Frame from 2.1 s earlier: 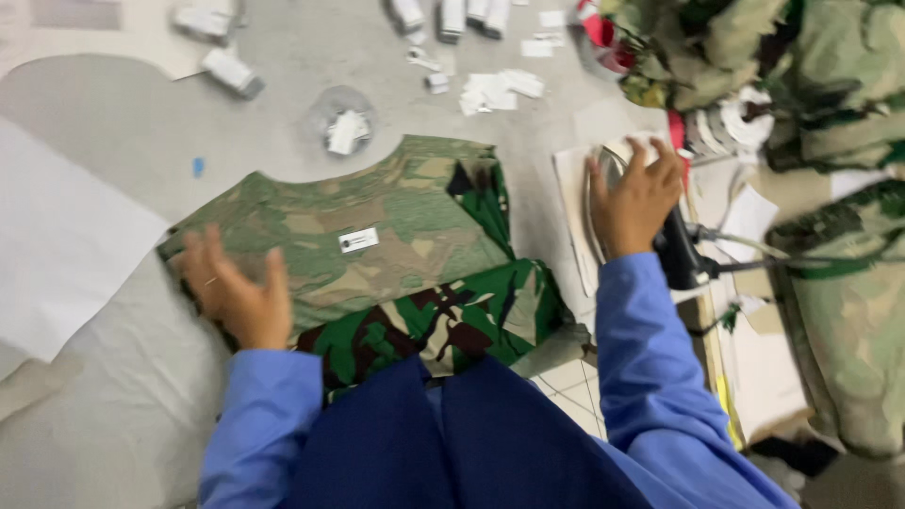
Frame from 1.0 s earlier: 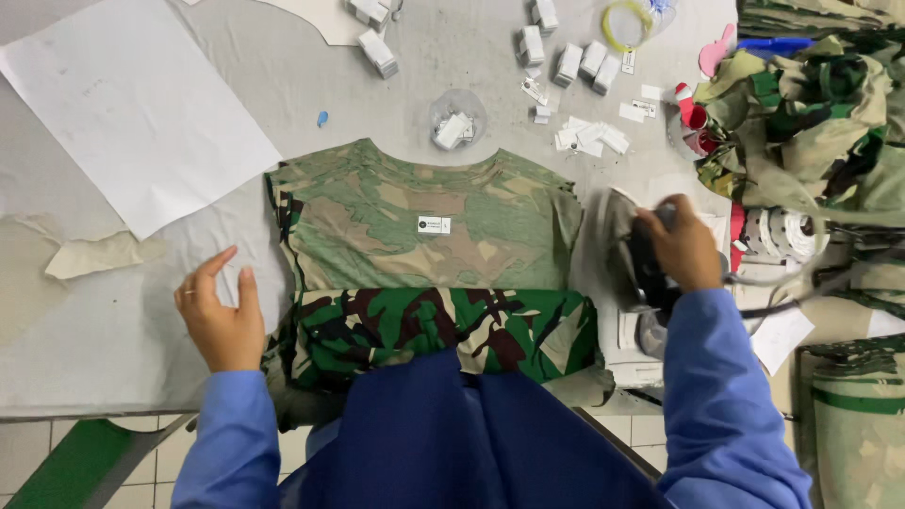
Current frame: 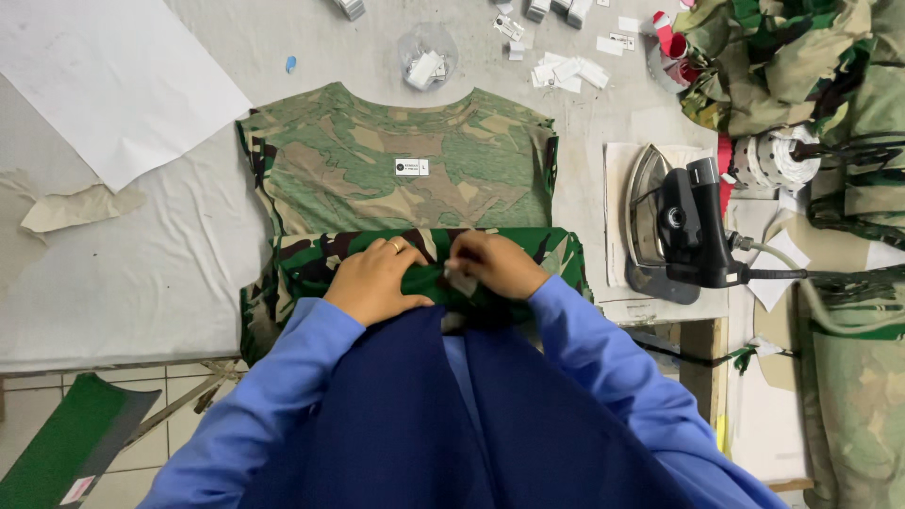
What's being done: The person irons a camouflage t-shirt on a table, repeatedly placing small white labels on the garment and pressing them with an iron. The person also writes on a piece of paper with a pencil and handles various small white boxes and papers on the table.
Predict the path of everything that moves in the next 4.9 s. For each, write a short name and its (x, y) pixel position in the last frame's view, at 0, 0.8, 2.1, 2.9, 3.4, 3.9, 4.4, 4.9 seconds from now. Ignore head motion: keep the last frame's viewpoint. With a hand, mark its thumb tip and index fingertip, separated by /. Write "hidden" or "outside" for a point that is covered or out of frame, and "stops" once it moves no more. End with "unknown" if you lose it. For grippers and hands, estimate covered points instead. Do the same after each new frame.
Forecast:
camouflage t-shirt panel: (431, 263) (430, 263) (435, 252) (406, 180) stops
small white label: hidden hidden hidden hidden hidden (399, 142) (418, 177) (418, 160)
left hand: (428, 301)/(420, 263) (409, 277)/(406, 245) (331, 250)/(335, 238) (322, 119)/(298, 96) (344, 137)/(309, 97) (399, 146)/(404, 136) (415, 177)/(405, 161) (401, 170)/(347, 122)
right hand: (448, 265)/(457, 257) (458, 254)/(472, 237) (543, 233)/(532, 220) (504, 108)/(512, 96) (424, 70)/(428, 54) (414, 172)/(406, 151) (437, 175)/(444, 159) (427, 172)/(459, 160)

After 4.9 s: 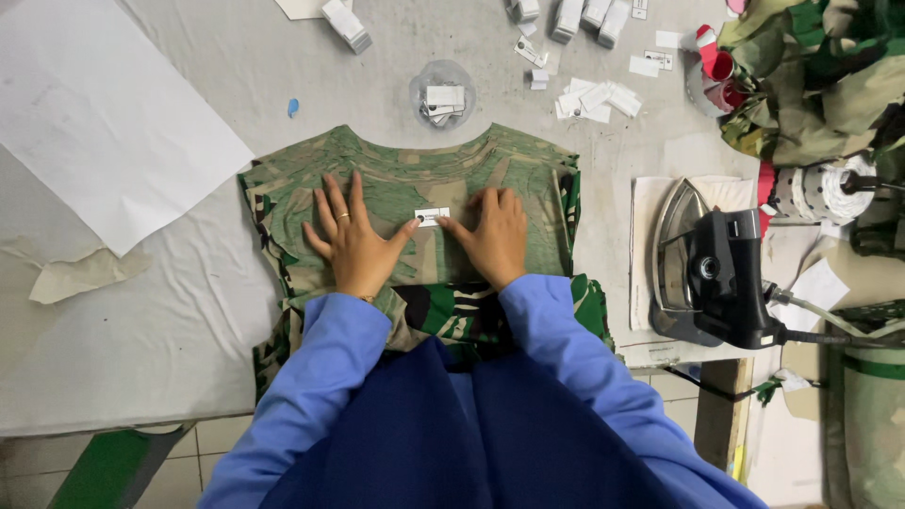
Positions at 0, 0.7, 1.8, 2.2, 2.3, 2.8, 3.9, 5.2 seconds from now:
black steam iron: (715, 269) (715, 269) (416, 233) (689, 256) (687, 256) (705, 261) stops
camouflage t-shirt panel: (450, 311) (450, 311) (450, 311) (446, 321) (441, 322) (423, 278) (416, 221) (416, 221)
left hand: (414, 224)/(355, 175) (416, 225)/(357, 173) (304, 261)/(300, 247) (394, 325)/(396, 308) (390, 313)/(385, 305) (348, 288)/(332, 268) (375, 208)/(345, 165) (423, 233)/(360, 178)
right hand: (441, 222)/(476, 208) (442, 222)/(481, 212) (369, 247)/(378, 202) (687, 201)/(714, 204) (691, 207)/(727, 199) (531, 261)/(522, 241) (448, 92)/(451, 85) (448, 236)/(485, 210)

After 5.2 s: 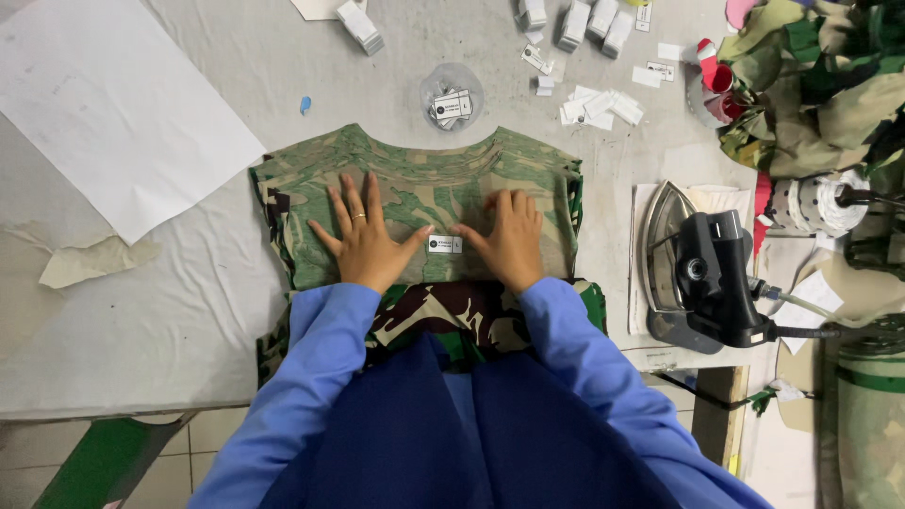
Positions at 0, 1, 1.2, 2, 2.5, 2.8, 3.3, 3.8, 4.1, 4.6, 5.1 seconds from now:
black steam iron: (703, 269) (703, 269) (703, 269) (436, 224) (696, 249) (709, 271) (719, 271) stops
camouflage t-shirt panel: (445, 314) (445, 314) (445, 314) (445, 314) (457, 318) (458, 316) (464, 301) (440, 219) (433, 226) (419, 221) (419, 221)
small white label: (444, 243) (440, 220) (440, 220) (440, 220) (440, 220) (440, 220) (440, 220) hidden hidden hidden hidden
left hand: (429, 232)/(370, 176) (428, 223)/(369, 168) (393, 211)/(340, 167) (272, 176)/(249, 157) (439, 345)/(440, 317) (446, 324)/(438, 322) (461, 302)/(458, 248) (338, 189)/(336, 193) (323, 178)/(309, 180) (409, 239)/(405, 194) (351, 208)/(331, 175)
right hand: (453, 237)/(490, 212) (447, 224)/(487, 204) (586, 207)/(625, 188) (392, 249)/(395, 199) (685, 199)/(713, 202) (664, 217)/(722, 192) (477, 274)/(477, 264) (539, 193)/(551, 183) (544, 174)/(545, 177) (453, 119)/(452, 103) (451, 119)/(452, 94)

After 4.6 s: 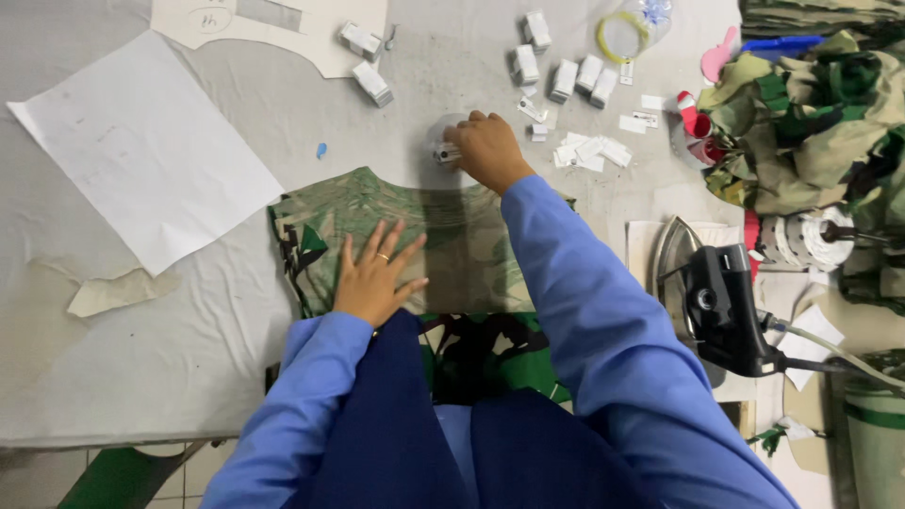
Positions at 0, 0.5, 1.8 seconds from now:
small white label: (447, 151) (461, 146) (439, 251)
left hand: (418, 269)/(414, 226) (365, 239)/(347, 209) (419, 253)/(368, 206)
right hand: (459, 159)/(459, 145) (458, 159)/(458, 137) (450, 258)/(479, 243)

